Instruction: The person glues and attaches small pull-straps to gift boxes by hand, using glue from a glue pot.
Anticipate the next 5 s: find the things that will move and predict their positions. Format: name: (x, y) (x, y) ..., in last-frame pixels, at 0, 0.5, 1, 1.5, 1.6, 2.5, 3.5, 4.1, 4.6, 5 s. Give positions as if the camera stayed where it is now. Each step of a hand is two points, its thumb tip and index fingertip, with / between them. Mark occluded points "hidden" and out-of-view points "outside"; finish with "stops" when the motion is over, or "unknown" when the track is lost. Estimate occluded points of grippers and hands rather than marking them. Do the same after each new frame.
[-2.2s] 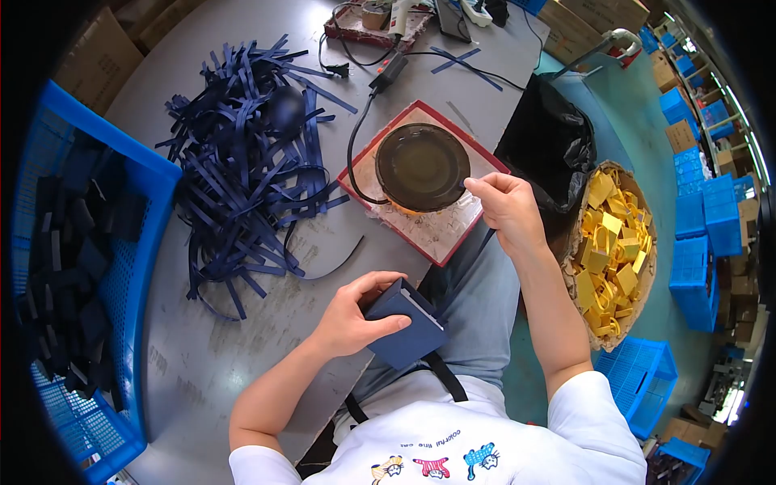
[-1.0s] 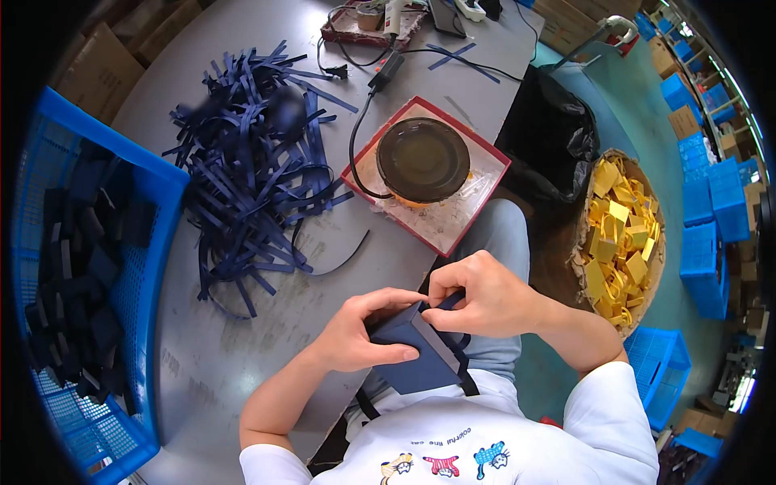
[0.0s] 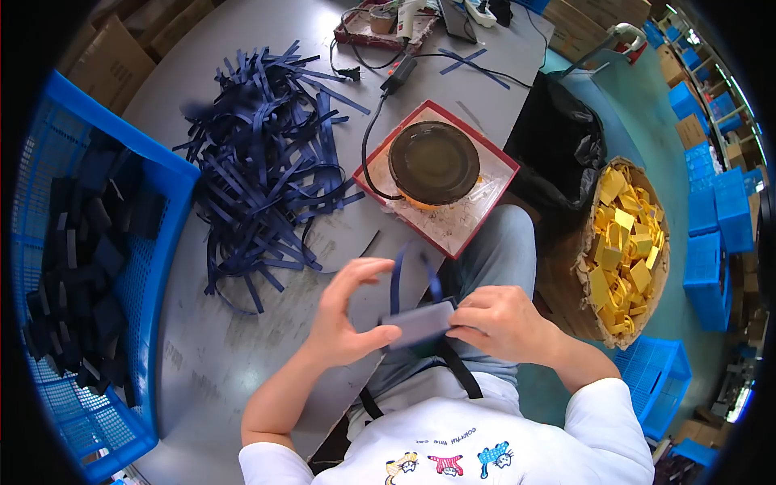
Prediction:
navy gift box: (418, 325) (390, 404) (405, 394) (416, 378) (420, 373) (417, 368) (392, 322) (397, 316) (403, 307) (399, 302)
navy ribbon strap: (358, 256) (358, 256) (359, 264) (499, 279) (522, 248) (514, 211) (457, 312) (454, 296) (456, 276) (492, 253)
left hand: (403, 328)/(393, 265) (382, 397)/(421, 368) (395, 392)/(435, 358) (403, 376)/(435, 343) (402, 373)/(435, 338) (401, 369)/(434, 333) (382, 332)/(390, 277) (386, 326)/(391, 273) (389, 319)/(389, 266) (389, 312)/(388, 262)
right hand: (457, 333)/(463, 322) (433, 368)/(410, 362) (358, 249)/(368, 246) (509, 210)/(501, 213) (510, 185)/(508, 192) (485, 165)/(492, 174) (441, 323)/(452, 318) (447, 306)/(447, 290) (481, 253)/(471, 257) (575, 181)/(564, 180)

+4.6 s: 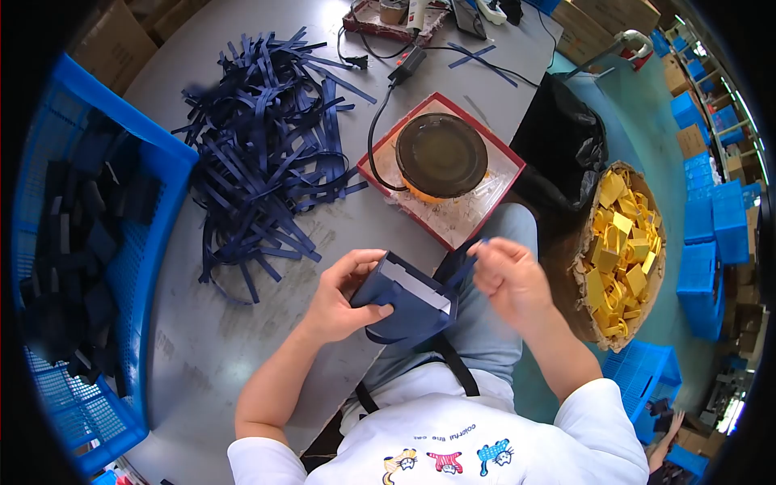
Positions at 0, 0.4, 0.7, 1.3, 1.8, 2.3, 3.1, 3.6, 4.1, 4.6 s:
navy gift box: (406, 301) (401, 295) (414, 300) (426, 303) (423, 306) (420, 308) (424, 327) (424, 327) (428, 328) (328, 414)
navy ribbon strap: (462, 270) (498, 249) (512, 247) (501, 238) (513, 248) (501, 241) (465, 287) (453, 284) (457, 278) (361, 361)
left hand: (391, 313)/(393, 258) (391, 305)/(392, 254) (405, 310)/(407, 259) (420, 313)/(424, 266) (416, 313)/(419, 266) (415, 316)/(419, 268) (410, 338)/(421, 283) (414, 338)/(422, 283) (413, 336)/(421, 284) (319, 412)/(322, 367)
right hand: (488, 248)/(478, 252) (584, 181)/(573, 179) (515, 179)/(510, 188) (488, 167)/(493, 177) (504, 183)/(507, 197) (487, 175)/(493, 187) (449, 300)/(459, 295) (446, 293)/(453, 285) (442, 301)/(446, 273) (410, 247)/(400, 259)

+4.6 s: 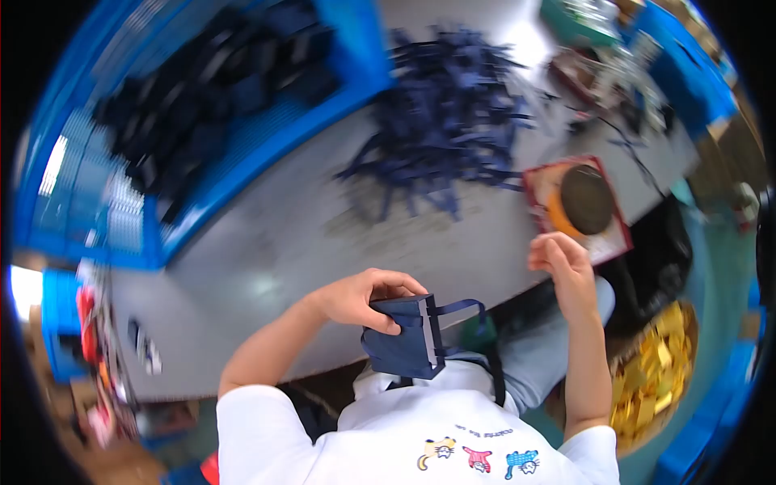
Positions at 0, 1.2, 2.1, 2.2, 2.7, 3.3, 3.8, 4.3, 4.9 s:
large blue plastic crate: (200, 103) (200, 103) (200, 103) (200, 103) (210, 84) (212, 97) (221, 106) stops
left hand: (399, 329)/(427, 293) (194, 193)/(164, 192) (242, 164)/(217, 142) (260, 172)/(239, 151) (265, 166)/(248, 147) (202, 211)/(166, 217) (219, 218)/(185, 212) (153, 212)/(141, 223) (166, 304)/(132, 281)
right hand: (554, 239)/(539, 246) (455, 246)/(457, 246) (442, 228)/(444, 226) (411, 170)/(405, 167) unknown

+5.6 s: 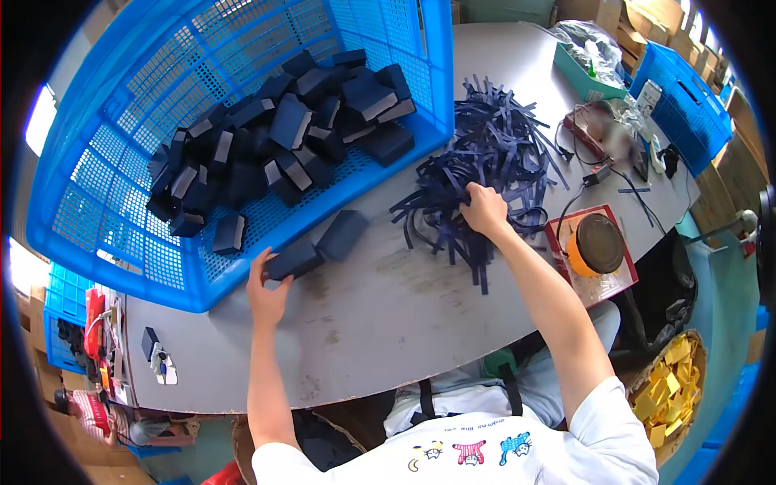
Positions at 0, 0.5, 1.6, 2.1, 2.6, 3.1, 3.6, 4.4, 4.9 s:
navy gift box: (295, 261) (369, 282) (466, 347) (476, 356) (540, 341) (565, 324) (557, 328) (556, 326) (551, 329)
navy gift box: (343, 234) (388, 224) stops
navy ribbon strap: hidden hidden (510, 219) (538, 227) (570, 314) (619, 327) (632, 298) (631, 303) (601, 335)
left hand: (290, 278)/(272, 250) (351, 297)/(362, 259) (456, 346)/(487, 296) (479, 353)/(506, 310) (536, 341)/(570, 297) (562, 326)/(584, 291) (554, 329)/(578, 304) (554, 325)/(565, 305) (556, 324)/(567, 306)
right hand: (463, 208)/(476, 189) (472, 169)/(487, 166) (511, 241)/(506, 231) (539, 248)/(539, 246) (579, 315)/(567, 322) (622, 297)/(616, 302) (632, 262)/(629, 272) (632, 266)/(632, 277) (589, 313)/(594, 322)

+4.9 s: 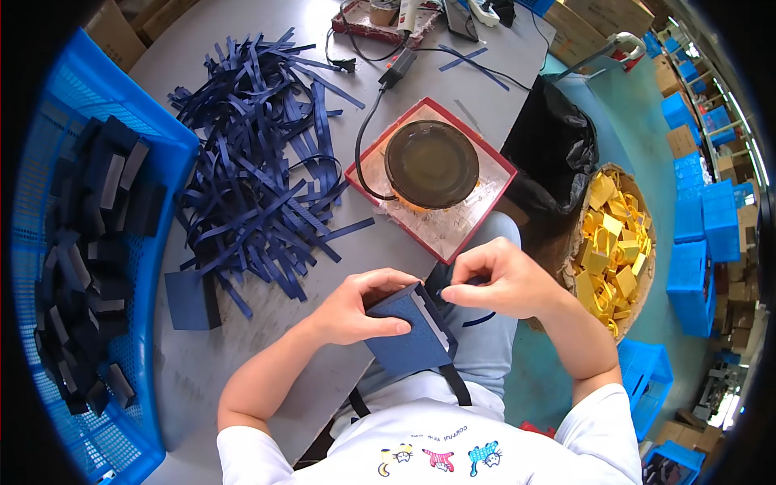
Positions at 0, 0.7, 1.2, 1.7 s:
navy ribbon strap: (485, 316) (447, 292) (442, 272) (442, 293)
right hand: (452, 296)/(466, 300) (434, 305)/(444, 302) (498, 240)/(492, 249) (488, 268)/(485, 272)

